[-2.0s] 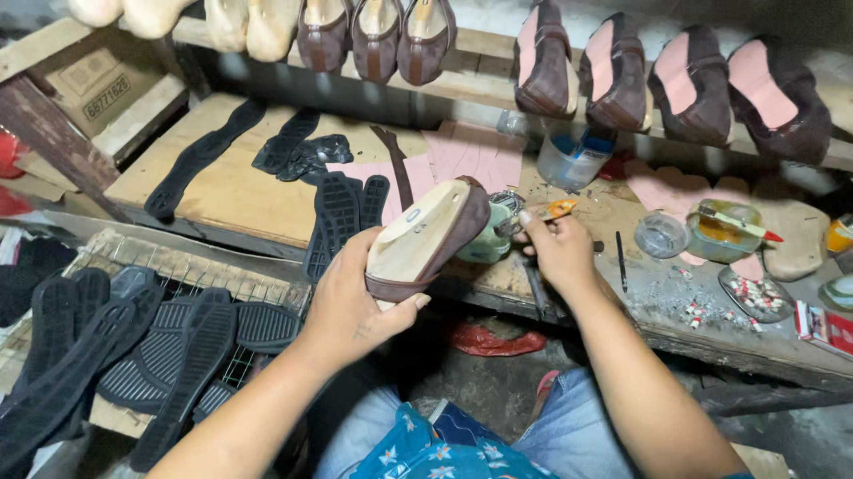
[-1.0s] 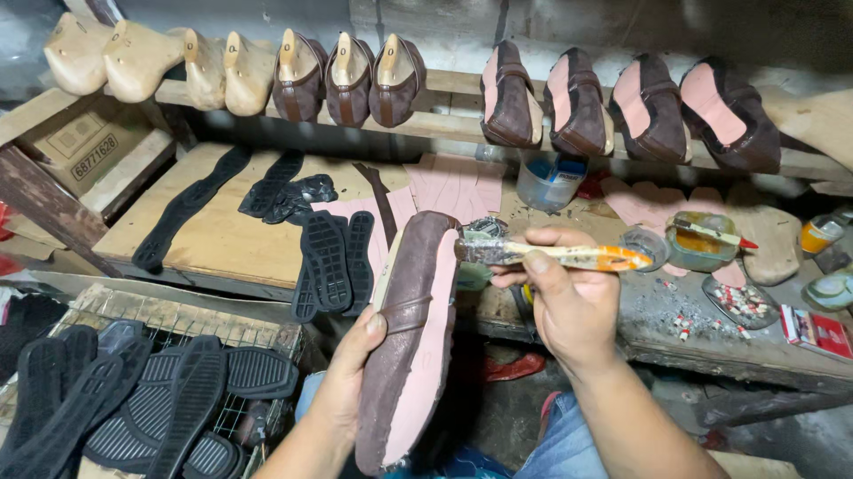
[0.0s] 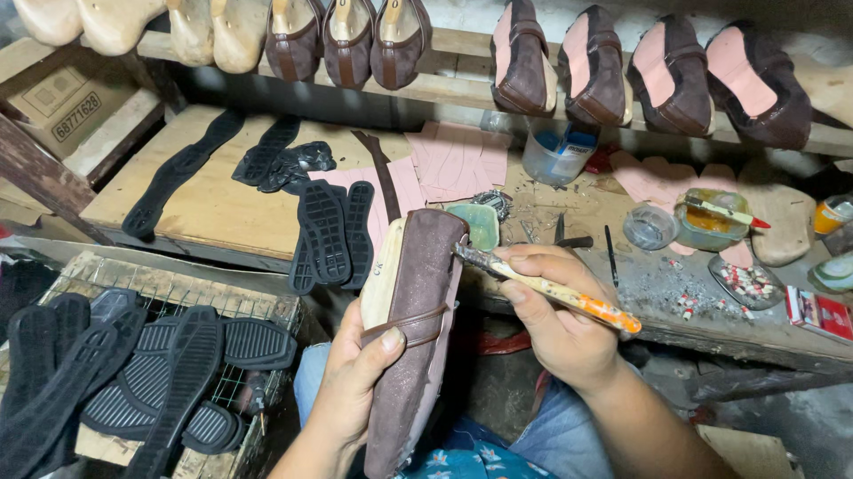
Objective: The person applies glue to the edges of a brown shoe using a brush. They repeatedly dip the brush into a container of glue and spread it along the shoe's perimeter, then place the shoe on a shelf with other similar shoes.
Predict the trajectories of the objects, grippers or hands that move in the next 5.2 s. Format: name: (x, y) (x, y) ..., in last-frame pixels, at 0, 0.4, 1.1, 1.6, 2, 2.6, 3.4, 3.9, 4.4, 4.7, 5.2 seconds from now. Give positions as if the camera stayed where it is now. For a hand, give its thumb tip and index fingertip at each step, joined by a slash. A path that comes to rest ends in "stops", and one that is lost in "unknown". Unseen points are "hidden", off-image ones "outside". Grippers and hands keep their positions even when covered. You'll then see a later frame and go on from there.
brown strapped shoe on wooden last: (412, 338) (409, 337) (406, 333) (402, 328) (396, 331) (385, 333) (367, 321) (357, 308) (391, 319) (430, 312) (457, 300)
glue brush with orange-tipped handle: (546, 287) (534, 292) (517, 303) (507, 309) (502, 310) (483, 300) (482, 249) (455, 212) (511, 233) (542, 246) (566, 270)
left hand: (397, 335)/(398, 288) (390, 333)/(394, 287) (386, 327)/(392, 287) (383, 321)/(389, 286) (377, 324)/(384, 289) (366, 327)/(377, 294) (338, 308)/(367, 299) (342, 301)/(351, 284) (363, 297)/(392, 298) (400, 291)/(433, 298) (445, 291)/(443, 269)
right hand: (512, 288)/(518, 265) (501, 296)/(505, 271) (486, 308)/(491, 285) (478, 315)/(480, 291) (468, 320)/(468, 299) (447, 308)/(447, 289) (447, 261)/(447, 249) (448, 219)/(457, 209) (505, 222)/(499, 230) (531, 253)/(524, 238) (541, 278)/(542, 261)

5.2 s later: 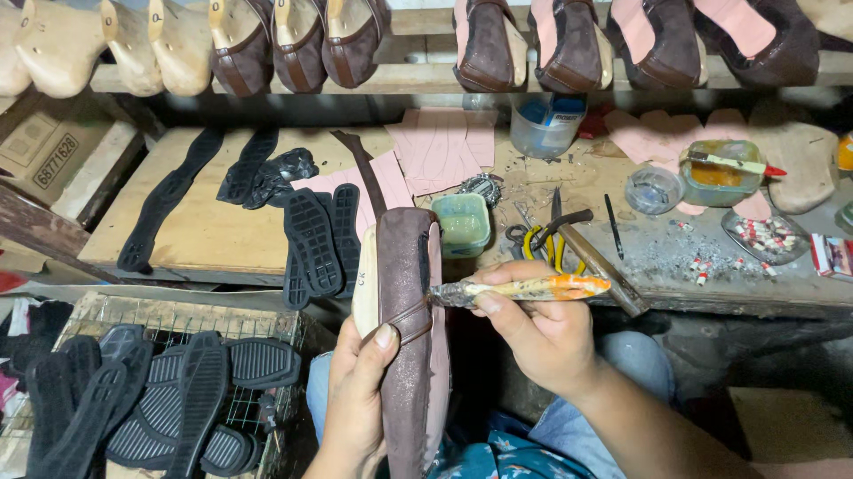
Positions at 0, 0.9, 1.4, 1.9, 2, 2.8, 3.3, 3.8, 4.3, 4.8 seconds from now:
brown strapped shoe on wooden last: (407, 335) (372, 349) (348, 356) (321, 358) (315, 364) (306, 354) (303, 351) (304, 341) (314, 341) (321, 334)
glue brush with orange-tipped handle: (520, 290) (469, 329) (450, 347) (424, 347) (417, 350) (390, 345) (386, 350) (392, 347) (417, 348) (428, 333)
left hand: (386, 331)/(392, 299) (341, 342)/(366, 315) (326, 350)/(338, 318) (300, 357)/(310, 324) (293, 359)/(307, 327) (278, 348)/(301, 318) (277, 336)/(300, 317) (281, 329)/(299, 308) (295, 330)/(310, 304) (299, 319)/(317, 294)
right hand: (492, 303)/(492, 283) (438, 334)/(440, 311) (422, 352)/(422, 331) (402, 350)/(402, 329) (396, 352)/(395, 331) (371, 346)/(369, 329) (368, 352)/(366, 335) (375, 347)/(376, 332) (399, 349)/(401, 332) (406, 333)/(410, 319)

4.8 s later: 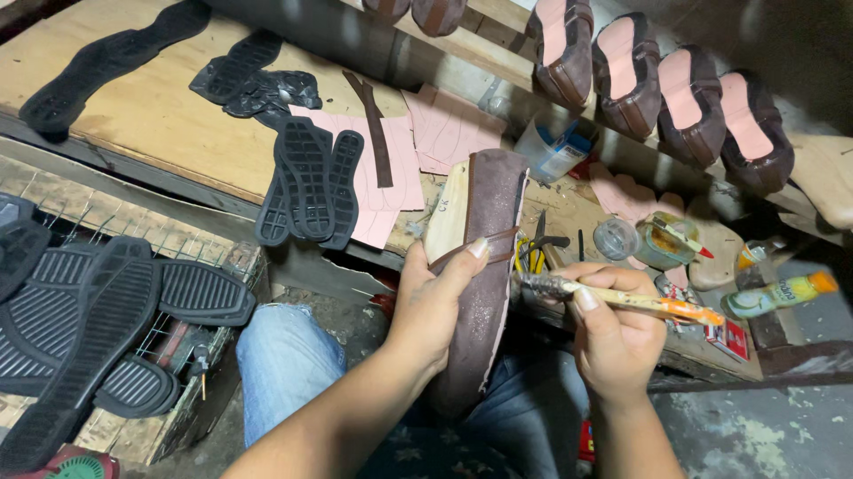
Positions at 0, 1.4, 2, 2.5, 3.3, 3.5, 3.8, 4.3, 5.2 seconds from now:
brown strapped shoe on wooden last: (477, 271) (424, 242) (416, 244) (487, 236) (503, 244) (508, 246) (509, 247) (503, 243) (490, 241)
glue brush with orange-tipped handle: (618, 298) (535, 220) (507, 196) (564, 237) (635, 274) (638, 274) (630, 282) (623, 297) (606, 328)
left hand: (478, 248)/(463, 230) (410, 228)/(405, 212) (398, 234)/(403, 210) (478, 237)/(467, 202) (497, 250)/(483, 200) (506, 251)/(494, 206) (509, 250)/(497, 210) (502, 245)/(489, 194) (489, 237)/(474, 210)
right hand: (583, 294)/(593, 281) (517, 226)/(521, 218) (502, 200)/(507, 194) (571, 224)/(551, 233) (596, 283)/(608, 265) (600, 275)/(612, 257) (595, 283)/(607, 262) (587, 296)/(600, 276) (570, 324)/(589, 304)

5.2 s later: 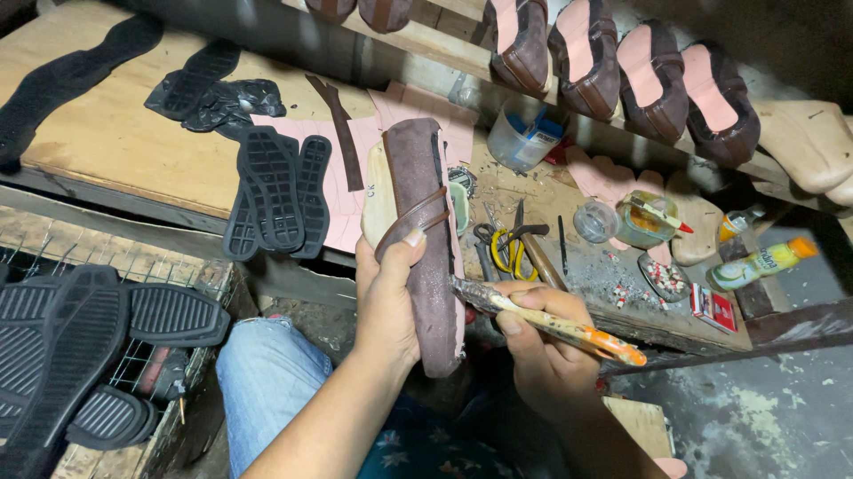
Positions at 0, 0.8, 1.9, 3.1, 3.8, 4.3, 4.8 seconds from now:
brown strapped shoe on wooden last: (421, 242) (430, 251) (418, 245) (418, 252) (418, 251) (432, 252) (446, 252)
glue brush with orange-tipped handle: (546, 322) (561, 303) (542, 318) (547, 330) (546, 322) (551, 310) (571, 294)
left hand: (415, 239)/(406, 211) (426, 245)/(414, 211) (417, 234)/(415, 203) (413, 236)/(402, 214) (413, 240)/(408, 215) (421, 259)/(413, 208) (428, 268)/(437, 209)
right hand: (512, 321)/(527, 299) (507, 302)/(516, 273) (491, 311)/(495, 286) (494, 322)/(499, 298) (493, 335)/(492, 307) (497, 324)/(499, 295) (513, 303)/(515, 275)

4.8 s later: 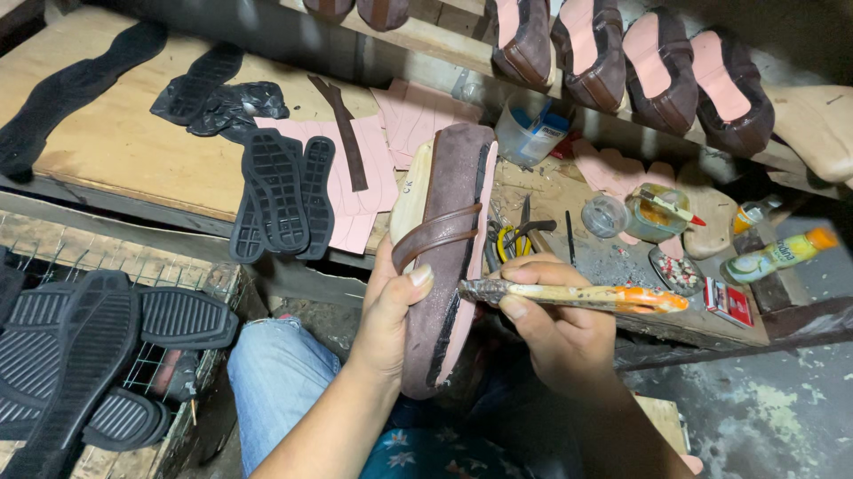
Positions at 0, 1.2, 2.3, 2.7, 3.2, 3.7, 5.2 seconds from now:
brown strapped shoe on wooden last: (443, 255) (450, 267) (373, 282) (330, 267) (252, 260) (347, 213) (434, 223)
glue brush with orange-tipped handle: (572, 295) (598, 252) (537, 219) (502, 188) (450, 180) (512, 200) (613, 288)
left hand: (423, 273)/(433, 211) (421, 290)/(441, 216) (383, 350)/(340, 253) (287, 305)/(296, 246) (270, 288)/(250, 238) (393, 275)/(366, 236) (486, 298)/(455, 204)
right hand: (513, 305)/(515, 278) (540, 232)/(551, 208) (501, 269)/(528, 174) (477, 196)/(472, 187) (437, 191)/(443, 181) (500, 199)/(491, 202) (566, 294)/(579, 271)

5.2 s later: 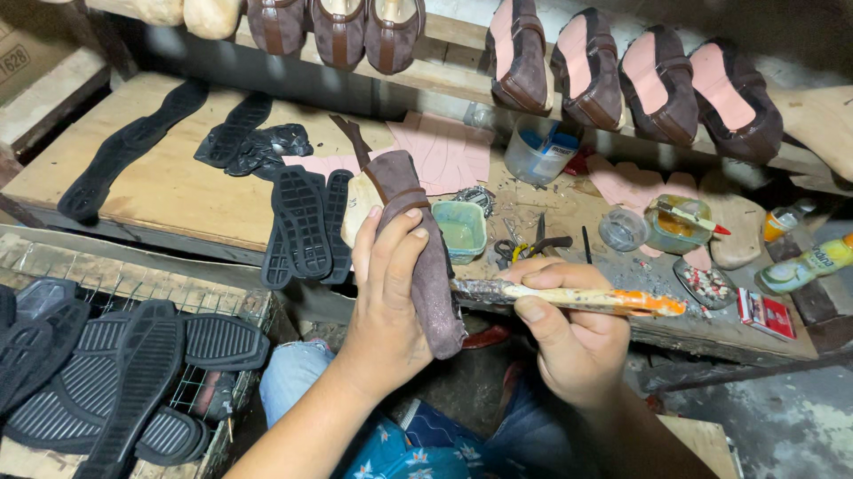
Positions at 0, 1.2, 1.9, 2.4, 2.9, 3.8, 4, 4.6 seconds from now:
brown strapped shoe on wooden last: (411, 247) (421, 259) (423, 270) (440, 298) (446, 304) stops
glue brush with orange-tipped handle: (566, 297) (577, 327) (572, 344) (578, 340) (578, 345) (570, 336) (569, 336) (570, 355)
left hand: (465, 311)/(421, 232) (463, 314)/(424, 230) (452, 312)/(419, 234) (460, 337)/(430, 246) (461, 349)/(438, 252) (463, 361)/(440, 264) (463, 360)/(442, 265) (467, 363)/(446, 270)
right hand: (528, 304)/(537, 283) (532, 329)/(544, 307) (528, 346)/(542, 322) (533, 340)/(549, 318) (532, 345)/(549, 320) (527, 334)/(542, 312) (525, 336)/(540, 314) (526, 353)/(541, 331)

